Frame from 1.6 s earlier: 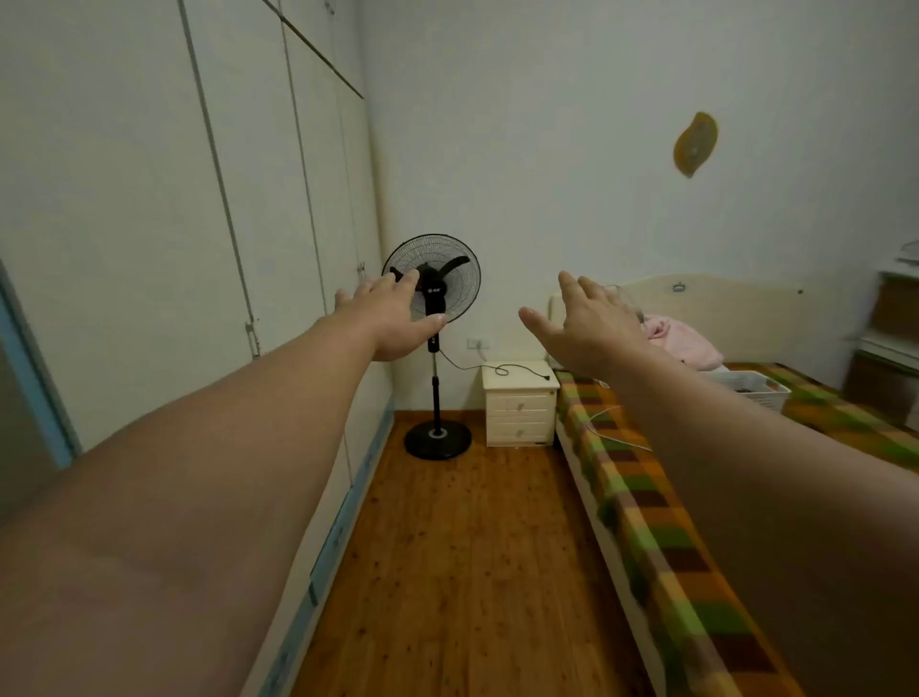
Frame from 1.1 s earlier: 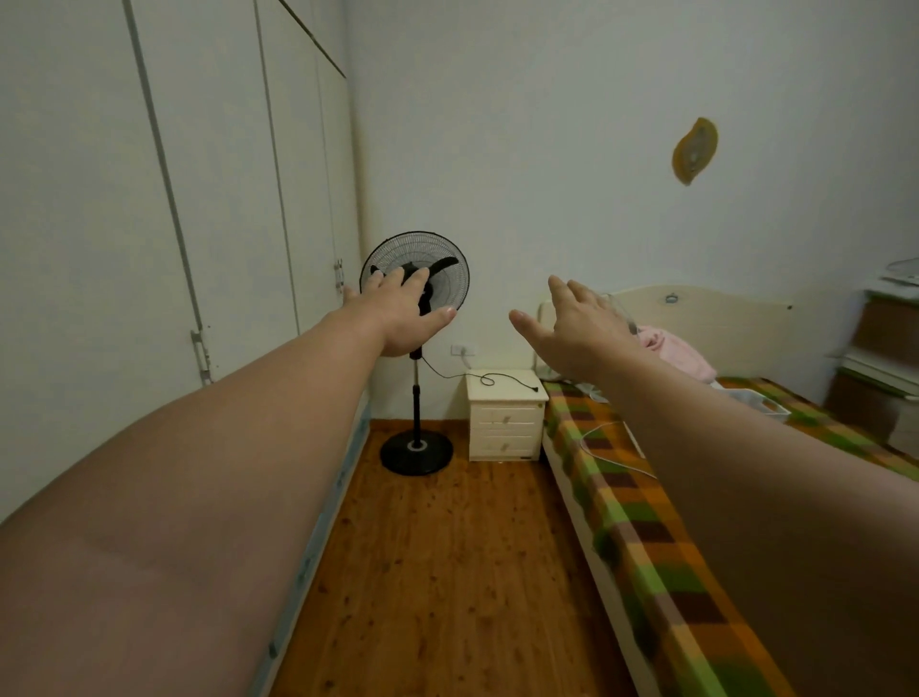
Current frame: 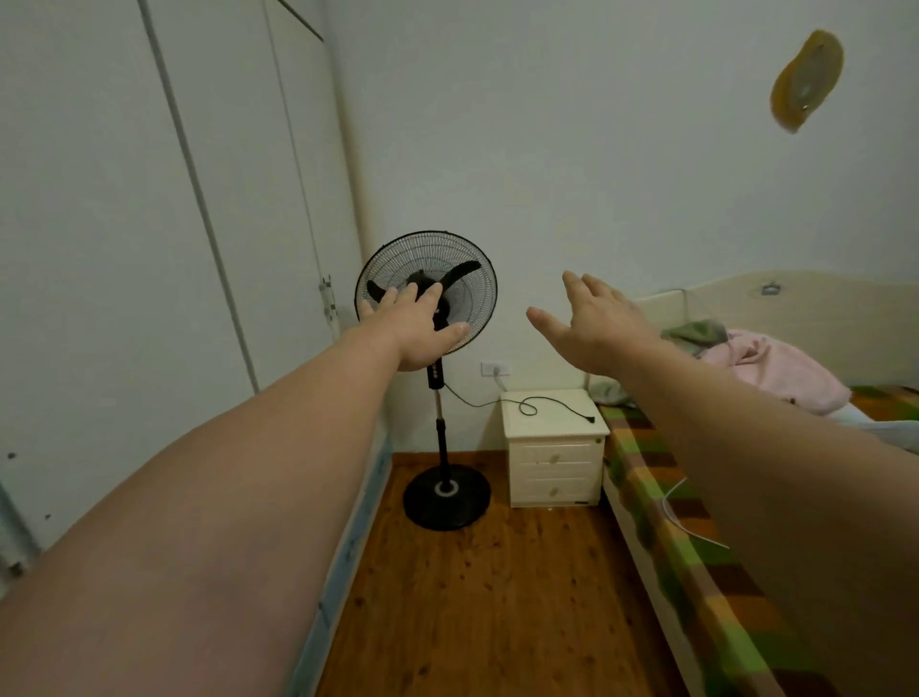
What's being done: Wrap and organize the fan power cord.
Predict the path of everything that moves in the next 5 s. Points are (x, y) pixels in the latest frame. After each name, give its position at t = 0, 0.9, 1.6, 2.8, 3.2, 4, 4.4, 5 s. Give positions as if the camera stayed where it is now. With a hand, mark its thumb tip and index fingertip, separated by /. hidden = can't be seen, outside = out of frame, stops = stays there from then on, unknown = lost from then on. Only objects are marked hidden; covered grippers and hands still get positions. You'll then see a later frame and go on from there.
left hand: (466, 324)/(435, 279) (480, 284)/(465, 263) (491, 292)/(482, 277) (533, 329)/(526, 325) (528, 353)/(520, 353) (546, 373)/(535, 375) (547, 391)/(537, 394) (546, 414)/(536, 413)
right hand: (531, 308)/(568, 270) (512, 274)/(537, 257) (516, 283)/(536, 271) (539, 319)/(551, 315) (541, 341)/(552, 341) (560, 371)/(566, 373) (561, 388)/(567, 388) (569, 407)/(568, 407)

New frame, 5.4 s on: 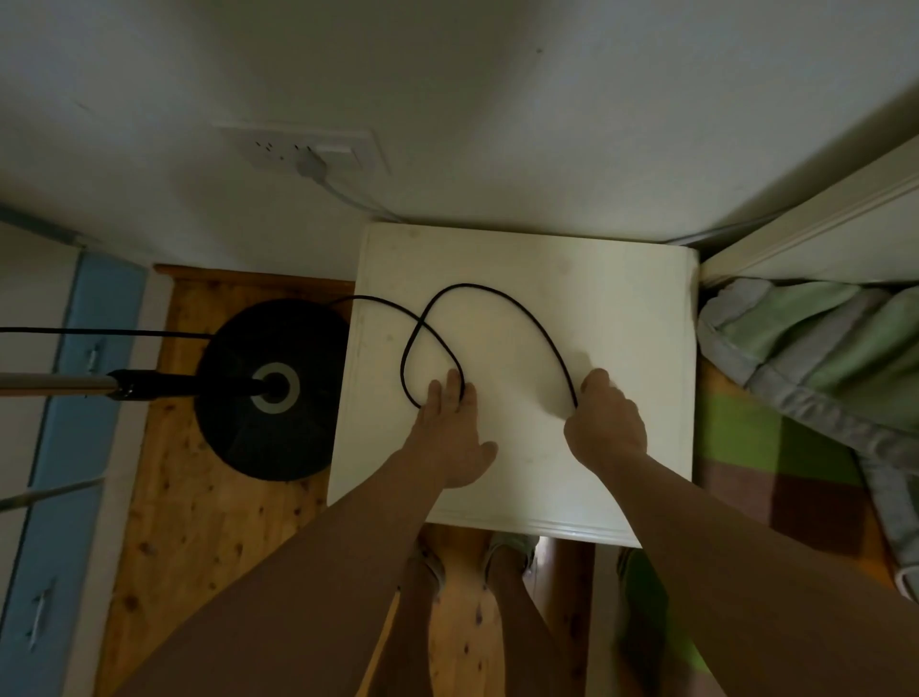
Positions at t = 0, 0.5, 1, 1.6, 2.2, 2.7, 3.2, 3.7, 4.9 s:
black fan power cord: (428, 313) (378, 312) (350, 422) hidden hidden hidden hidden hidden hidden
left hand: (493, 439)/(465, 379) (426, 417)/(393, 388) (376, 130)/(390, 68) unknown
right hand: (590, 417)/(588, 396) (545, 363)/(534, 360) (307, 44)/(239, 37) unknown

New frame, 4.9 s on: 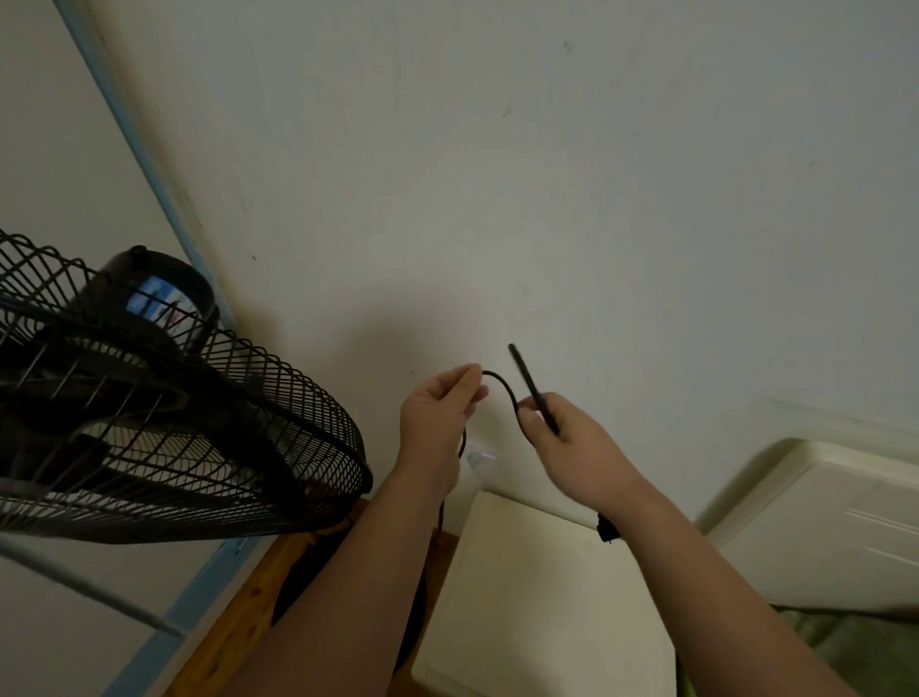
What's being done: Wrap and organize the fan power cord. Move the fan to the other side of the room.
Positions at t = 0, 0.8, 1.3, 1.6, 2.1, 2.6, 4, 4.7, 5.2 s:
black fan power cord: (520, 395) (498, 412) (520, 396) (580, 363) (563, 377) (462, 414) (413, 368) (348, 365) (254, 369)
left hand: (479, 375)/(479, 370) (510, 362)/(508, 349) (488, 345)/(500, 341) (515, 449)/(525, 466) (457, 402)/(462, 412) (436, 393)/(442, 400) (399, 428)/(390, 411) (369, 435)/(351, 434) (358, 425)/(321, 421)
right hand: (525, 407)/(521, 418) (473, 434)/(488, 442) (500, 401)/(491, 413) (557, 353)/(547, 338) (543, 382)/(531, 368) (436, 454)/(444, 414) (396, 384)/(382, 380) (313, 395)/(337, 393) (237, 395)/(232, 373)

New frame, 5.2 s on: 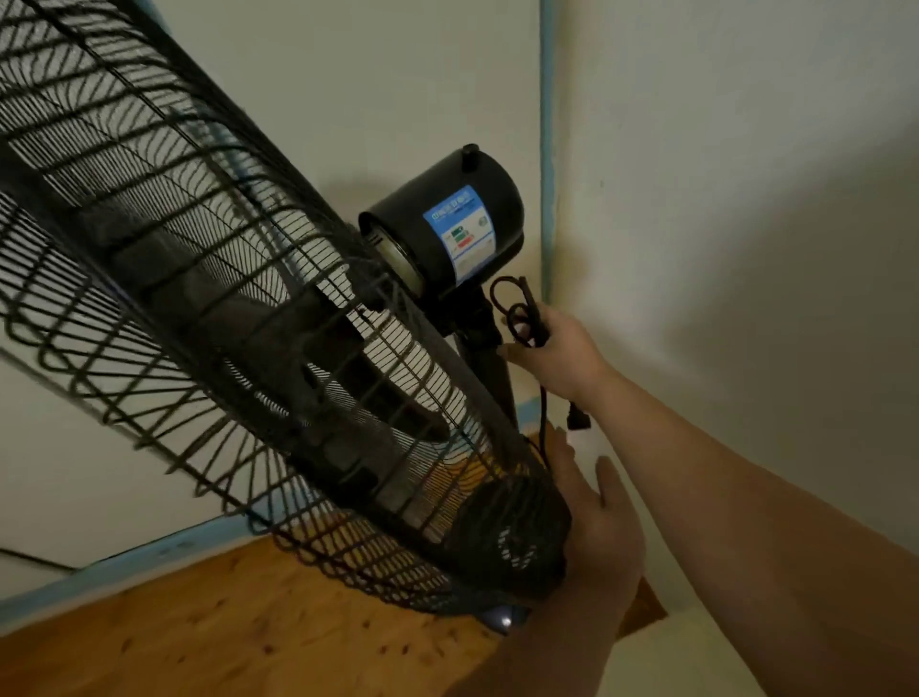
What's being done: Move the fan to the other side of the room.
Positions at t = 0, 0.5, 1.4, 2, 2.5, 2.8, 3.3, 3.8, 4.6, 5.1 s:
black pedestal fan: (445, 323) (447, 312) (279, 360) (140, 428) (78, 445) (47, 455) (13, 479) outside outside outside
black fan power cord: (527, 323) (500, 318) (372, 349) (255, 394) (234, 390) (196, 424) (144, 453) (102, 492) (108, 545) (171, 535)
left hand: (600, 461)/(562, 424) (579, 441)/(520, 408) (401, 456)/(359, 421) (302, 441)/(249, 422) (260, 458)/(205, 437) (208, 454)/(176, 450) (157, 448)/(103, 489) (129, 474)/(76, 523) (103, 507)/(59, 555) (177, 501)/(143, 567)
right hand: (496, 345)/(506, 317) (470, 353)/(469, 328) (337, 386)/(348, 371) (218, 438)/(233, 413) (214, 413)/(222, 391) (189, 457)/(179, 445) (158, 504)/(157, 469) (99, 518)/(99, 516) (218, 570)/(196, 554) (192, 531)/(195, 555)

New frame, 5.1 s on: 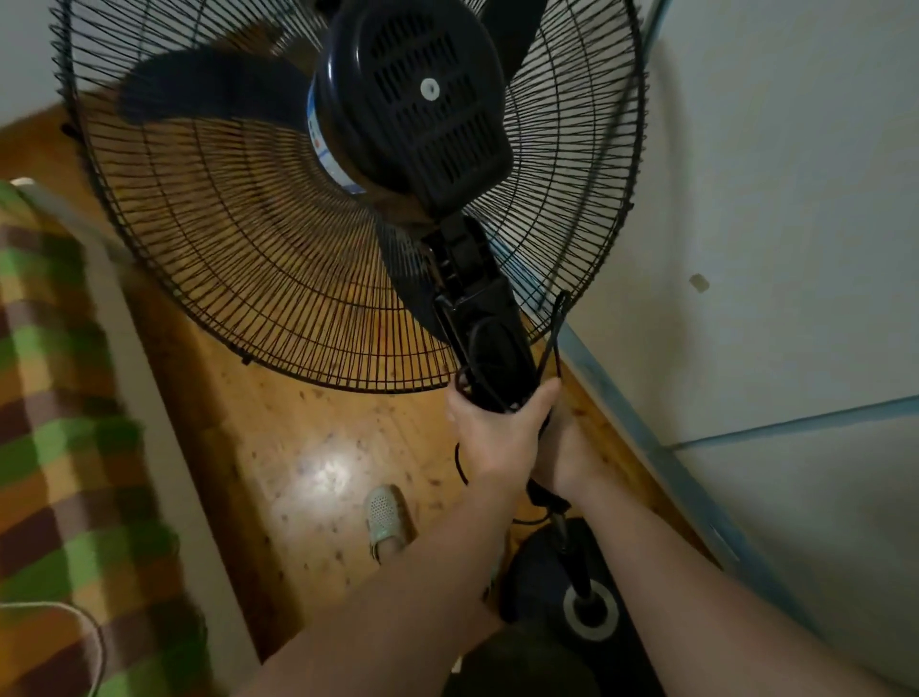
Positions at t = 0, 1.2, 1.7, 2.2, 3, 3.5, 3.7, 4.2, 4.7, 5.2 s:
black pedestal fan: (454, 241) (408, 250) (328, 269) (136, 102) outside outside outside outside outside outside
black fan power cord: (517, 377) (490, 391) (423, 397) (288, 267) (124, 65) outside outside outside outside outside
left hand: (560, 385)/(479, 370) (518, 398)/(458, 379) (452, 395)/(391, 385) (298, 256)/(250, 276) (132, 52)/(103, 94) outside/(58, 14) outside outside outside outside

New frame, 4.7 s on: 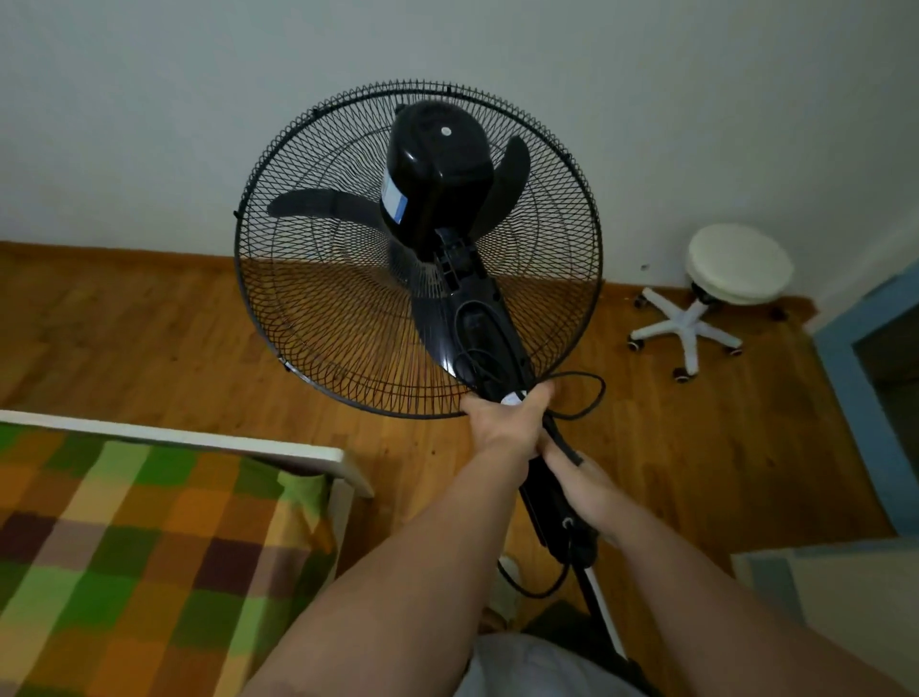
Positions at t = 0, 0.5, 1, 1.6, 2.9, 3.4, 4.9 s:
black pedestal fan: (451, 250) (405, 189) (284, 103) (217, 99) outside outside outside
black fan power cord: (527, 381) (477, 305) (368, 209) (316, 172) (74, 147) (1, 151) outside
left hand: (547, 378)/(489, 396) (495, 302)/(449, 320) (385, 206)/(350, 231) (327, 159)/(302, 195) (76, 131)/(64, 171) (4, 136)/outside outside
right hand: (536, 423)/(532, 455) (484, 331)/(489, 361) (372, 236)/(369, 264) (329, 182)/(344, 223) (82, 142)/(142, 186) (16, 155)/(53, 187) outside

